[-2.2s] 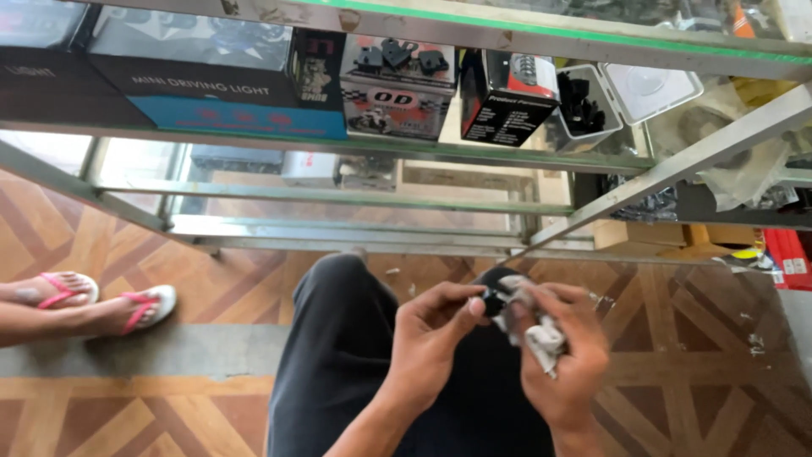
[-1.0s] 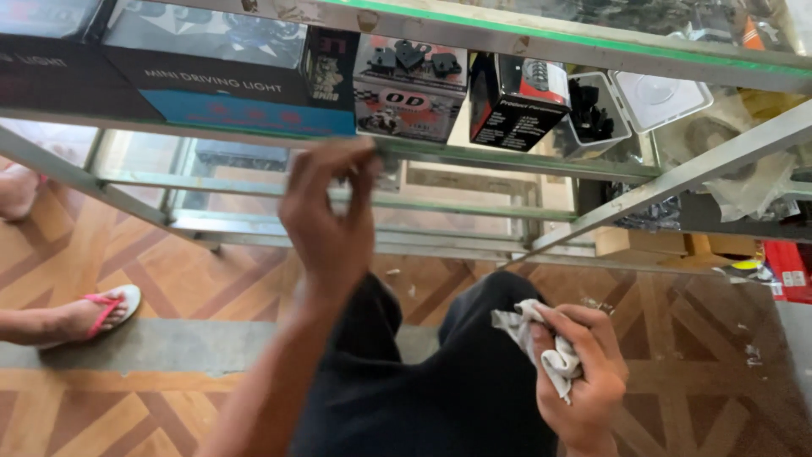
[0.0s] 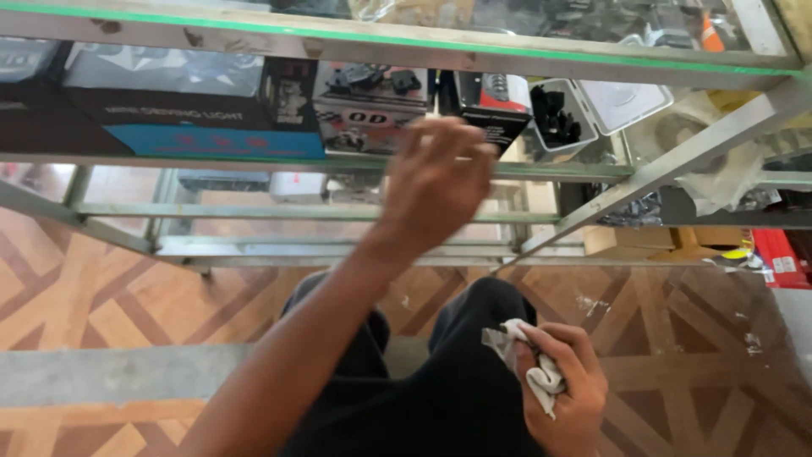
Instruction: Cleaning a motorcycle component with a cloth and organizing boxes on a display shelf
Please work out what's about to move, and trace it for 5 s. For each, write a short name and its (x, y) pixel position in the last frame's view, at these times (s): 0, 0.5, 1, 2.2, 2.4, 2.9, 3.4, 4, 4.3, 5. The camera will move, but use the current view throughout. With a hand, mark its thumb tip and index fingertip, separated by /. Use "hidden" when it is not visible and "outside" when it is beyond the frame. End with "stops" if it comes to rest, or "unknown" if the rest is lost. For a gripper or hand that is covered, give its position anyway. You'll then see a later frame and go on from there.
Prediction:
white cleaning cloth: (533, 364) (589, 375) (609, 371) (518, 384) (502, 388) (523, 377) (522, 382) (520, 374) (511, 363) (528, 358)
small black plastic switch: hidden hidden (605, 204) (461, 332) (463, 343) (471, 346) (469, 341) (459, 328) (469, 329) (470, 331)
left hand: (486, 147)/(484, 156) (585, 121)/(581, 121) (600, 227)/(596, 198) (466, 359)/(456, 318) (472, 364)/(463, 325) (477, 375)/(466, 330) (467, 359)/(453, 341) (467, 353)/(442, 320) (473, 351)/(460, 324) (474, 355)/(474, 312)
right hand: (519, 347)/(526, 327) (576, 359)/(586, 343) (597, 355)/(607, 337) (510, 376)/(502, 343) (488, 380)/(481, 347) (517, 381)/(511, 352) (511, 393)/(506, 364) (517, 372)/(504, 343) (504, 364)/(495, 329) (516, 367)/(502, 326)

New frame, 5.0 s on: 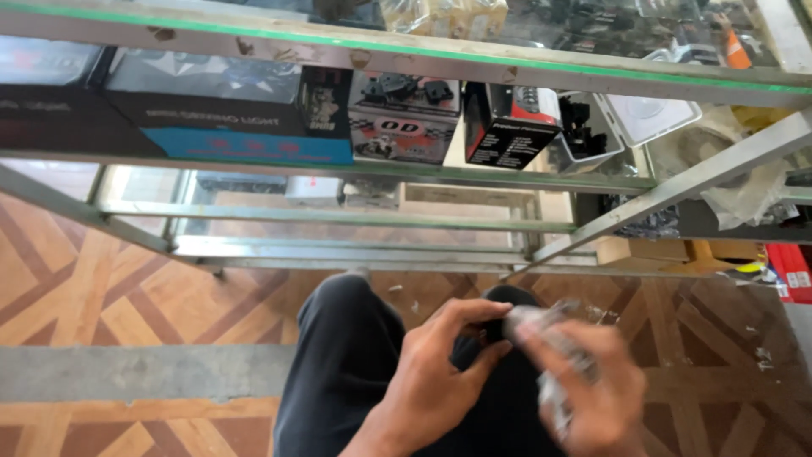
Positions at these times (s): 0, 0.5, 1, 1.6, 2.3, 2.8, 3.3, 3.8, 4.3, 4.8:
white cleaning cloth: (551, 355) (553, 354) (530, 358) (571, 383) (595, 385) (613, 392) (611, 390) (548, 367) (528, 378) (530, 397)
small black plastic switch: (496, 329) (491, 329) (477, 310) (430, 95) hidden hidden hidden hidden hidden hidden
small black plastic switch: hidden hidden hidden hidden hidden hidden (629, 217) (511, 335) (504, 342) (485, 333)
left hand: (499, 352)/(501, 310) (489, 354)/(485, 295) (472, 317)/(471, 307) (440, 134)/(442, 105) (603, 142)/(597, 139) (614, 120)/(616, 114) (640, 239)/(632, 214) (517, 354)/(511, 322) (509, 359)/(501, 324) (498, 353)/(487, 315)
right hand: (538, 364)/(526, 324) (544, 377)/(540, 325) (534, 358)/(520, 320) (567, 367)/(569, 348) (595, 375)/(597, 353) (614, 385)/(617, 365) (613, 379)/(620, 360) (532, 357)/(540, 329) (527, 367)/(525, 344) (525, 378)/(514, 354)

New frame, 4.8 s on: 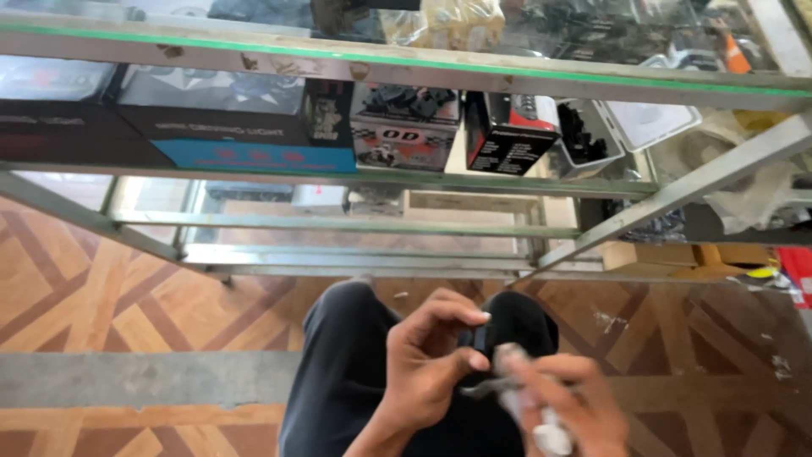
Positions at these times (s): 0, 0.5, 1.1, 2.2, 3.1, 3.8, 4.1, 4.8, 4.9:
white cleaning cloth: (529, 404) (522, 394) (507, 394) (516, 381) (527, 374) (512, 370) (508, 374) (510, 376) (513, 383)
small black plastic switch: (481, 340) (496, 348) (498, 340) (477, 337) (476, 335) (477, 317) (477, 320) (388, 145) (373, 98)
left hand: (494, 360)/(483, 322) (503, 373)/(496, 335) (486, 358)/(478, 331) (479, 352)/(475, 333) (481, 364)/(471, 323) (467, 336)/(468, 320) (469, 336)/(470, 324) (394, 168)/(383, 146) (381, 129)/(375, 104)
right hand: (524, 385)/(512, 361) (515, 394)/(525, 374) (513, 397)/(516, 380) (514, 366)/(513, 345) (515, 378)/(514, 349) (502, 365)/(500, 340) (493, 379)/(493, 346) (510, 367)/(505, 345) (517, 374)/(513, 352)

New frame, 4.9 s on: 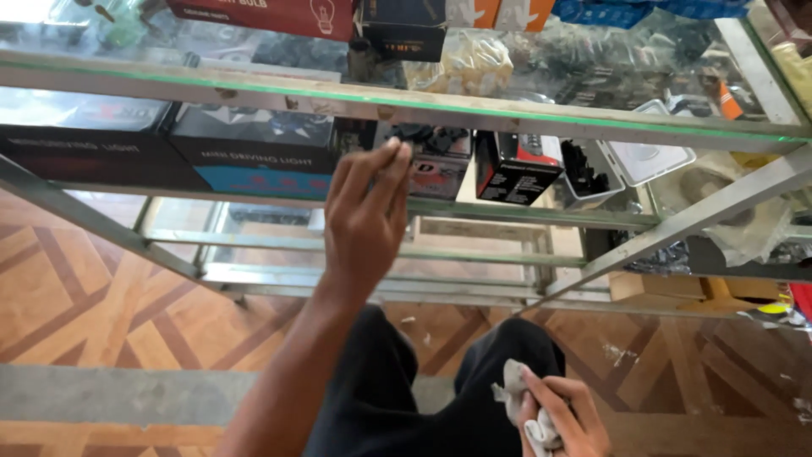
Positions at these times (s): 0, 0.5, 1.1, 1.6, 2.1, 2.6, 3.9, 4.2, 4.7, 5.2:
white cleaning cloth: (524, 404) (527, 409) (537, 414) (566, 424) (584, 422) (606, 384) (554, 384) (547, 381) (574, 392) (576, 402)
small black plastic switch: hidden hidden hidden hidden hidden (611, 334) (522, 327) (522, 326) (548, 332) (538, 339)
left hand: (411, 168)/(408, 148) (414, 145)/(412, 127) (500, 204)/(506, 191) (611, 185)/(603, 184) (621, 175)/(618, 178) (605, 341)/(614, 324) (511, 329)/(521, 314) (509, 328)/(517, 313) (547, 349)/(548, 327) (535, 348)/(542, 329)
right hand: (527, 395)/(524, 373) (529, 401)/(527, 380) (542, 407)/(539, 384) (569, 418)/(575, 398) (590, 419)/(602, 398) (597, 365)/(621, 337) (544, 373)/(548, 345) (535, 377)/(542, 339) (548, 367)/(563, 348) (563, 380)/(562, 351)

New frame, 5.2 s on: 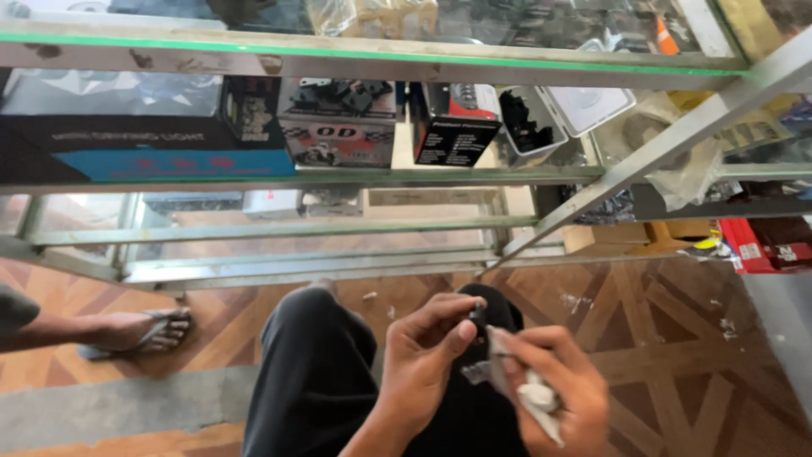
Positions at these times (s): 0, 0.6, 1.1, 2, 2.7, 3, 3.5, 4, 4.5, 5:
white cleaning cloth: (518, 383) (508, 373) (490, 375) (508, 396) (499, 390) (506, 391) (545, 391) (548, 384) (566, 374) (528, 352)
small black plastic switch: (478, 320) (489, 312) (473, 295) hidden hidden hidden hidden hidden hidden hidden
small black plastic switch: hidden hidden hidden hidden hidden hidden hidden hidden (584, 185) (542, 293)
left hand: (476, 330)/(483, 309) (483, 330)/(493, 304) (469, 308)/(476, 284) (363, 119)/(364, 82) (365, 124)/(363, 81) (445, 176)/(455, 148) (552, 133)/(553, 135) (539, 120)/(549, 122) (577, 140)/(589, 139) (530, 300)/(523, 297)
right hand: (506, 360)/(503, 332) (495, 357)/(490, 319) (484, 373)/(474, 332) (507, 390)/(501, 368) (495, 386)/(492, 367) (501, 392)/(497, 373) (539, 382)/(537, 365) (544, 376)/(542, 359) (571, 368)/(572, 349) (535, 321)/(530, 298)

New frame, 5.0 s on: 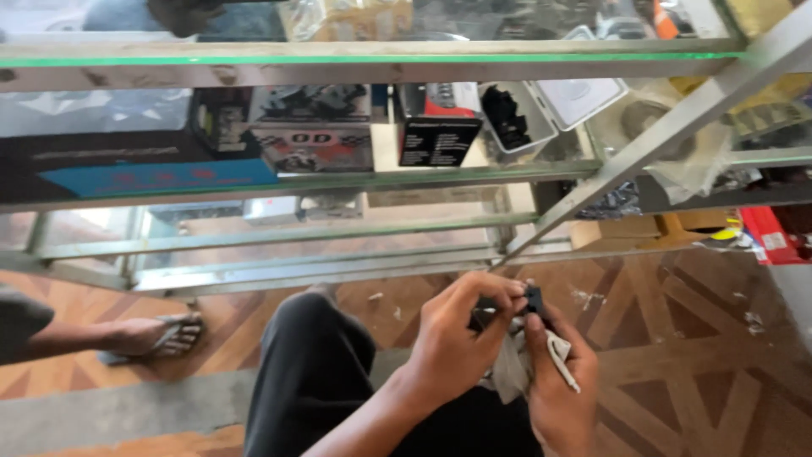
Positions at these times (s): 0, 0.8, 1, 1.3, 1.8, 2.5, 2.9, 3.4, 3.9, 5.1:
white cleaning cloth: (523, 362) (485, 370) (489, 369) (496, 370) (497, 368) (513, 327) (531, 158) (508, 204) (343, 239) (352, 233)
OD printed cardboard box: (313, 131) (314, 134) (314, 133) (314, 131) (313, 139) (312, 168) (304, 170) (309, 169) (286, 193) (303, 238)
small black plastic switch: (533, 300) (506, 321) (510, 323) (518, 324) (521, 322) (534, 285) (528, 123) hidden hidden hidden
pile of small black switches: (311, 102) (315, 107) (315, 105) (318, 104) (317, 114) (317, 145) (312, 147) (320, 155) (298, 175) (316, 211)
left hand: (515, 308)/(505, 305) (382, 136)/(248, 124) (383, 128)/(257, 109) (378, 131)/(270, 110) (377, 148)/(262, 129) (375, 179)/(265, 154) (373, 185)/(262, 157) (374, 194)/(261, 167) (338, 209)/(249, 190) (365, 257)/(270, 230)
right hand: (530, 329)/(526, 304) (507, 342)/(502, 320) (511, 343)/(508, 320) (518, 344)/(516, 323) (521, 344)/(519, 322) (529, 300)/(536, 282) (532, 143)/(544, 127) (504, 204)/(508, 171) (304, 220)/(258, 153) (327, 211)/(329, 188)

